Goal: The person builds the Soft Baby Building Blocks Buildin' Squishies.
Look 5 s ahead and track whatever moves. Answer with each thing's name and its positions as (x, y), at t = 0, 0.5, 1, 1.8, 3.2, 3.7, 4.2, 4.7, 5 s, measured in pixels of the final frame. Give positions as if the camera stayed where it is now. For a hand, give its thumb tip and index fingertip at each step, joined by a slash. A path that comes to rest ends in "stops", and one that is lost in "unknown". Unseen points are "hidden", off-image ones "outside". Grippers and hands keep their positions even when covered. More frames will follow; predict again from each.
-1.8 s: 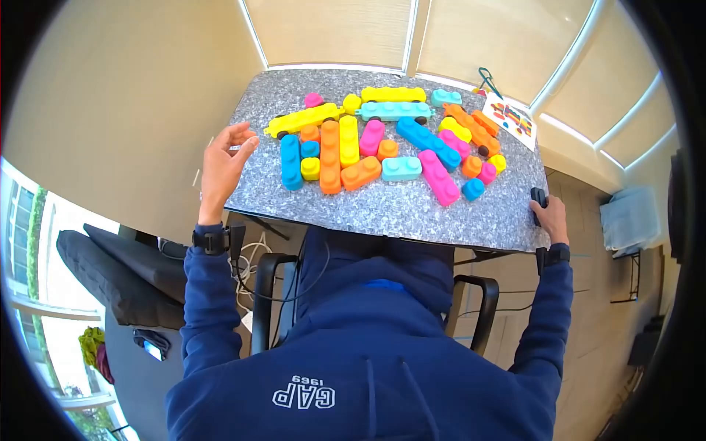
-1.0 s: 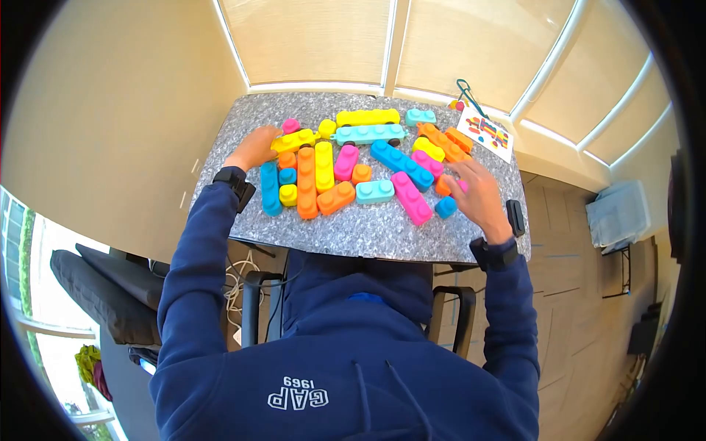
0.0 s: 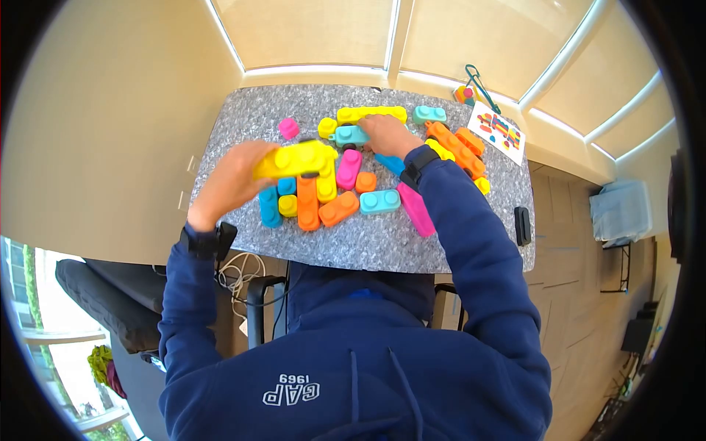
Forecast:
yellow wheeled train base: (289, 161) (311, 244) (302, 244) (299, 236) (287, 235) stops
light blue wheeled train base: (366, 136) (358, 151) (383, 248) (379, 239) (385, 238) (382, 239) (375, 238) stops
orange wheeled train base: (456, 149) (456, 149) (456, 149) (456, 149) (461, 136) (465, 239) (458, 250) (451, 250) (452, 249)
left hand: (271, 177)/(275, 145) (293, 253)/(304, 225) (287, 253)/(296, 227) (286, 249)/(291, 220) (363, 248)/(374, 224) (358, 247)/(370, 224) (352, 246)/(364, 222) (350, 246)/(361, 221) (309, 247)/(309, 215)
right hand: (368, 142)/(365, 128) (365, 167)/(360, 132) (383, 263)/(379, 235) (377, 252)/(370, 225) (467, 154)/(471, 128) (476, 253)/(473, 229) (472, 261)/(466, 240) stops

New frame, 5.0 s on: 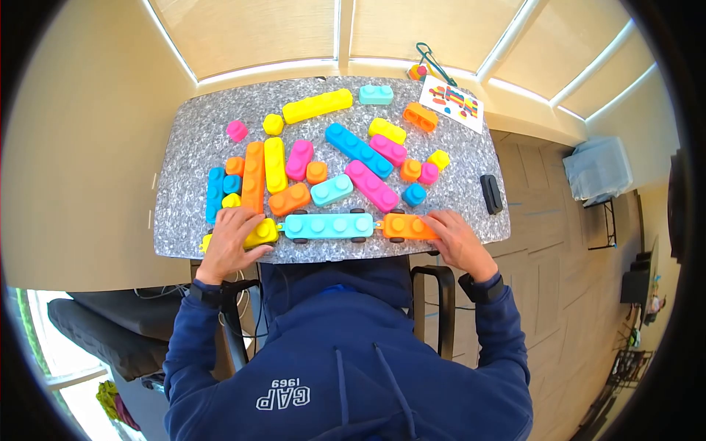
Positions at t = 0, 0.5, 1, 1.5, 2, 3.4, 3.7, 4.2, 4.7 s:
yellow wheeled train base: (243, 236) (242, 233) (241, 221) stops
orange wheeled train base: (416, 227) (414, 226) (412, 209) (411, 208) (413, 209) (417, 205) stops
long orange four-stud block: (254, 179) (254, 179) (254, 179) (254, 179) (251, 171) (327, 207) stops
blue three-stud block: (215, 194) (215, 194) (215, 194) (215, 194) (215, 194) (215, 194) (215, 194) (215, 194) (215, 178)
left hand: (268, 245)/(262, 213) (243, 246)/(246, 217) (241, 232)/(244, 205) (238, 229)/(239, 204) (253, 170)/(241, 167) (313, 211)/(315, 197) (307, 221)/(310, 198) (290, 227)/(287, 199) (215, 188)/(202, 184)
right hand: (435, 239)/(423, 216) (434, 237)/(421, 214) (432, 217)/(418, 196) (430, 219)/(420, 193) (429, 218)/(429, 194) (370, 219)/(365, 188) (370, 216)/(364, 191) (369, 216)/(362, 193) (367, 219)/(362, 187)

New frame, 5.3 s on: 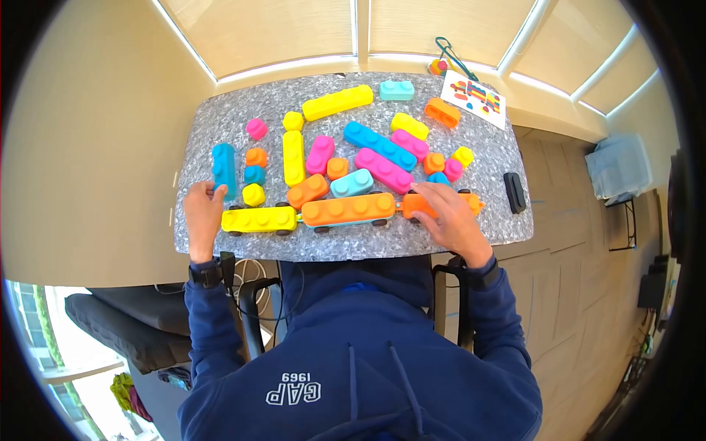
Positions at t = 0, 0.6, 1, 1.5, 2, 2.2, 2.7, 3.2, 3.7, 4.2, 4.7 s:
blue three-stud block: (224, 171) (435, 185) (442, 198) (440, 200) (437, 202) stops
small yellow one-stud block: (463, 157) (463, 157) (463, 157) (463, 157) (463, 157) (463, 157) (463, 156) (488, 183) (477, 203) stops
left hand: (223, 186)/(213, 186) (406, 203)/(409, 182) (420, 205)/(425, 187) (423, 207)/(426, 190) (421, 209)/(426, 191) (422, 209)/(425, 191) (420, 210)/(424, 192) (419, 211)/(425, 195) (419, 211)/(426, 196) (410, 196)/(415, 180) (365, 160)/(372, 150)
right hand: (415, 213)/(414, 182) (454, 209)/(468, 168) (465, 210)/(468, 184) (465, 213)/(467, 188) (465, 214)/(467, 190) (472, 208)/(473, 184) (467, 161)/(460, 144) (492, 189)/(493, 170) (481, 208)/(484, 191) (478, 207)/(480, 190) unknown

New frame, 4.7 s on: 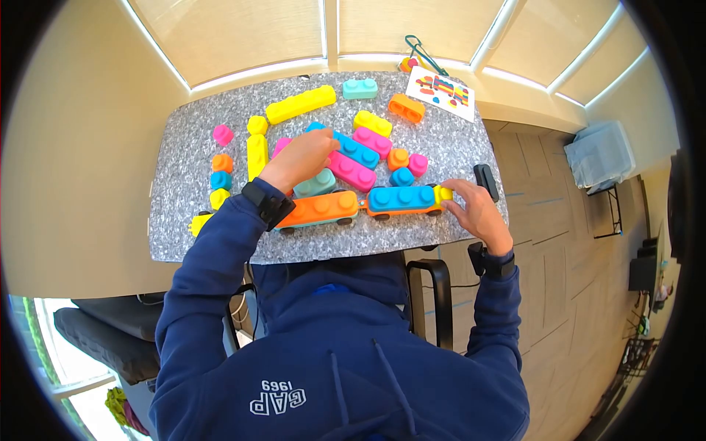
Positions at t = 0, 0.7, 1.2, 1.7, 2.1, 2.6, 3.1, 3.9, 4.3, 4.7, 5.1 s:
pink three-stud block: (350, 170) (313, 154) (220, 218) (218, 225) (218, 225) (223, 224) stops
small pink one-stud block: (223, 135) (223, 135) (223, 135) (223, 135) (223, 135) (223, 135) (223, 135) (225, 135) (200, 142) (186, 218) (190, 226)
left hand: (327, 160)/(333, 149) (289, 148)/(290, 134) (202, 221)/(200, 209) (203, 226)/(201, 214) (212, 223)/(212, 204) (226, 230)/(226, 210) (240, 209)/(235, 194) (225, 129)/(217, 126) (197, 140)/(194, 133) (180, 220)/(184, 207) (189, 228)/(190, 215)

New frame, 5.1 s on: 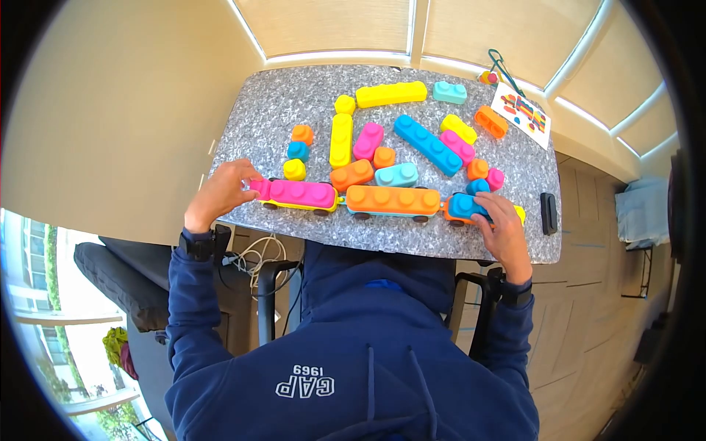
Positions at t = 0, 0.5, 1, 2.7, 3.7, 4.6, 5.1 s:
small yellow one-stud block: (295, 170) (295, 170) (295, 169) (278, 187) stops
light blue two-stud block: (396, 175) (396, 175) (396, 175) (396, 175) (400, 174) (307, 186) (307, 189)
left hand: (257, 191)/(261, 178) (261, 190)/(264, 179) (288, 167)/(281, 156) (271, 187)/(275, 175) (388, 176)/(387, 167) (290, 187)/(294, 174) (291, 190)/(298, 177)

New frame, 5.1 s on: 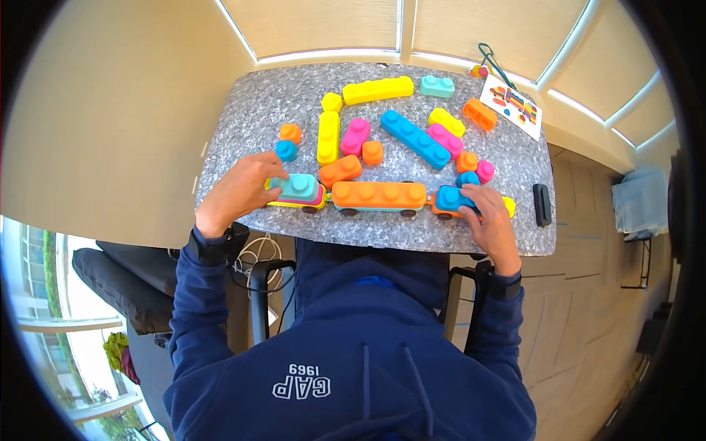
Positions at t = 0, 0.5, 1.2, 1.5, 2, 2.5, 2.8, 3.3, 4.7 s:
orange two-stud block: (340, 171) (340, 171) (340, 171) (340, 171) (343, 166) (470, 186) (472, 191) (468, 196) (465, 197)
small orange one-stud block: (373, 152) (373, 152) (373, 152) (373, 152) (373, 152) (373, 152) (373, 152) (373, 152) (336, 133)
left hand: (277, 187)/(284, 175) (288, 190)/(295, 174) (293, 179)/(296, 165) (320, 163)/(314, 152) (325, 165)/(321, 154) (455, 183)/(458, 170) (464, 191)/(467, 176) (461, 196)/(462, 185) (334, 134)/(339, 123)
right hand: (462, 208)/(465, 190) (462, 209)/(466, 189) (462, 208)/(466, 190) (463, 208)/(466, 190) (470, 205)/(475, 186) (492, 204)/(501, 180) (486, 208)/(495, 181) (483, 208)/(490, 187) (484, 211)/(491, 191)

